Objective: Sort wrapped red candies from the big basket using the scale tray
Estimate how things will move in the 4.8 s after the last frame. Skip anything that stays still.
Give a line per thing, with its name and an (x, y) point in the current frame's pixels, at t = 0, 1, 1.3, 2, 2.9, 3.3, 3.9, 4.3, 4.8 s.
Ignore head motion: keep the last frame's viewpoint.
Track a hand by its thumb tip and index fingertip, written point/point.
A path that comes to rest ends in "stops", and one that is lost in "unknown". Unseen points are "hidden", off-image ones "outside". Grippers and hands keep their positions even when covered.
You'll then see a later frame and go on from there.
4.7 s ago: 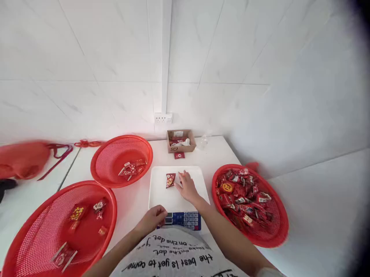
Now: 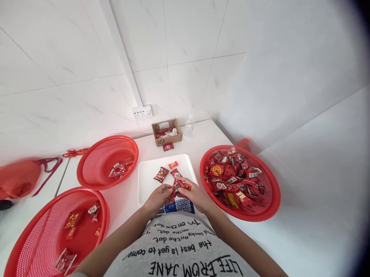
dark red candy with gold lettering: (161, 175) (161, 175) (161, 175) (163, 166) (162, 169) stops
small dark red candy: (175, 189) (169, 183) hidden hidden (168, 178) stops
small orange-red candy: hidden hidden hidden hidden hidden hidden hidden (203, 171) (184, 173)
left hand: (175, 188)/(174, 190) (170, 193)/(170, 180) (178, 189)/(174, 173) (183, 185)/(181, 168) (169, 184)/(166, 171) (157, 188)/(155, 176) (163, 190)/(162, 177) (165, 193)/(164, 181) (169, 193)/(167, 180)
right hand: (178, 189)/(176, 179) (183, 189)/(184, 176) (182, 191)/(179, 178) (198, 186)/(195, 178) (209, 186)/(206, 181) (209, 186)/(205, 184) (207, 181)/(203, 179) (205, 174)/(203, 165) (202, 184)/(201, 173)

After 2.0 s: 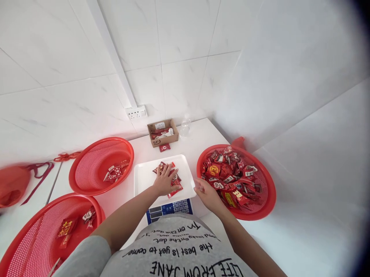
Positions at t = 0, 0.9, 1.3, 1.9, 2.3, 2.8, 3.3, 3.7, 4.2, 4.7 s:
small orange-red candy: hidden hidden hidden hidden (200, 172) (181, 174) (181, 174) (181, 176) (182, 181) (187, 182)
left hand: (180, 187)/(178, 169) (165, 186)/(163, 173) (154, 191)/(151, 179) (160, 193)/(158, 180) (162, 196)/(161, 184) (166, 195)/(164, 182) (182, 183)/(185, 177) (180, 183)/(182, 182) (181, 185)/(183, 187) (190, 195)/(192, 197)
right hand: (195, 188)/(192, 179) (206, 186)/(203, 181) (206, 187)/(203, 184) (204, 181)/(200, 179) (201, 175)/(200, 165) (199, 185)/(198, 174) (199, 184)/(198, 174) (199, 184)/(198, 173) (196, 186)/(195, 176) (188, 195)/(185, 189)

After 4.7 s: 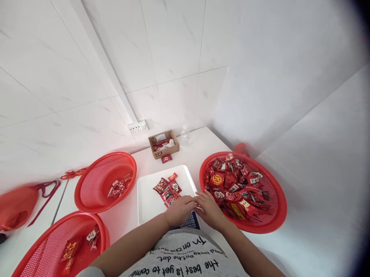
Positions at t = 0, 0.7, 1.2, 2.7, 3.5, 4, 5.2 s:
dark red candy with gold lettering: (161, 185) (161, 185) (159, 185) (166, 182) (175, 182) (175, 185) (176, 198)
square red packet with black and white label: (170, 198) (170, 198) (176, 205) (182, 199) (176, 199) (157, 189) (167, 183)
small orange-red candy: (190, 194) (198, 195) (197, 195) (198, 197) (197, 198) (197, 198) (199, 196)
left hand: (194, 208)/(197, 210) (180, 194)/(180, 188) (182, 190)/(180, 181) (184, 197)/(181, 183) (177, 191)/(177, 180) (177, 189)/(173, 178) (174, 190)/(166, 178)
right hand: (193, 208)/(188, 201) (199, 198)/(196, 204) (199, 199)/(196, 203) (198, 200)/(196, 204) (198, 201)/(197, 207) (198, 201)/(198, 208) (200, 199)/(198, 205)

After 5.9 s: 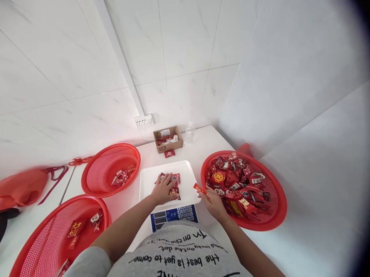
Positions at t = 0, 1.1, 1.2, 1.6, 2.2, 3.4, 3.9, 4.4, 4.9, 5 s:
dark red candy with round white label: hidden (167, 184) (174, 194) (178, 196) (180, 191) (181, 191) (180, 192) (185, 196) (184, 190) (185, 190)
small orange-red candy: (200, 189) (191, 187) stops
left hand: (179, 196)/(178, 179) (167, 184)/(166, 184) (177, 196)/(176, 193) (184, 197)/(180, 196) (178, 186)/(178, 197) (176, 187)/(176, 199) (175, 188)/(175, 200) (172, 197)/(172, 188) (173, 199)/(174, 198) (176, 199)/(175, 198)
right hand: (200, 193)/(198, 198) (193, 189)/(193, 181) (187, 193)/(185, 189) (179, 191)/(184, 204) (181, 187)/(180, 200) (186, 187)/(185, 197) (185, 188)/(186, 198) (187, 193)/(189, 200) (185, 196)/(183, 194) (183, 197)/(182, 196)

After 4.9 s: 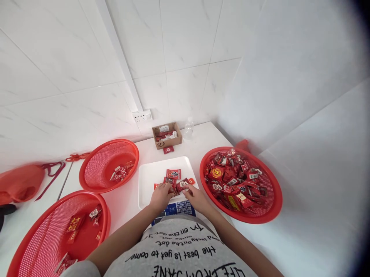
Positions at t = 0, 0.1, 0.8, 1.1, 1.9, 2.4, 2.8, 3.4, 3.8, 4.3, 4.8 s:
dark red candy with gold lettering: (172, 189) (175, 189) (184, 186) (184, 185) (183, 191) (180, 191) (180, 192) (184, 188) stops
left hand: (172, 194)/(172, 193) (175, 194)/(174, 193) (178, 181)/(181, 188) (179, 180)/(181, 190) (185, 187)/(189, 190) (184, 189)/(186, 193) (181, 183)/(180, 186) (179, 180)/(181, 187) stops
right hand: (183, 191)/(182, 189) (181, 192)/(181, 191) (188, 179)/(188, 190) (188, 178)/(190, 190) (182, 185)/(176, 188) (184, 186)/(181, 198) (183, 186)/(179, 192) (182, 184)/(180, 190) stops

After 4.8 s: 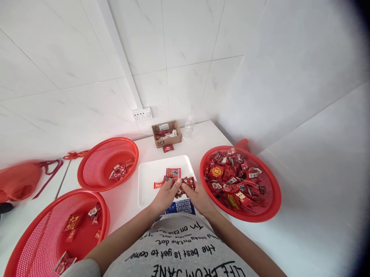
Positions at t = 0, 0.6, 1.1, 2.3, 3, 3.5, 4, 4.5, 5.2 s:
dark red candy with gold lettering: (184, 186) (187, 184) (186, 184) (189, 183) (185, 185) (187, 184) (187, 182) (187, 177) (188, 175)
right hand: (182, 183)/(181, 188) (184, 182)/(183, 186) (180, 187)/(179, 189) (183, 184)/(181, 183) (184, 183)/(180, 190) (184, 182)/(182, 189) (180, 184)/(179, 191) (186, 178)/(182, 180) (181, 181)/(180, 190)

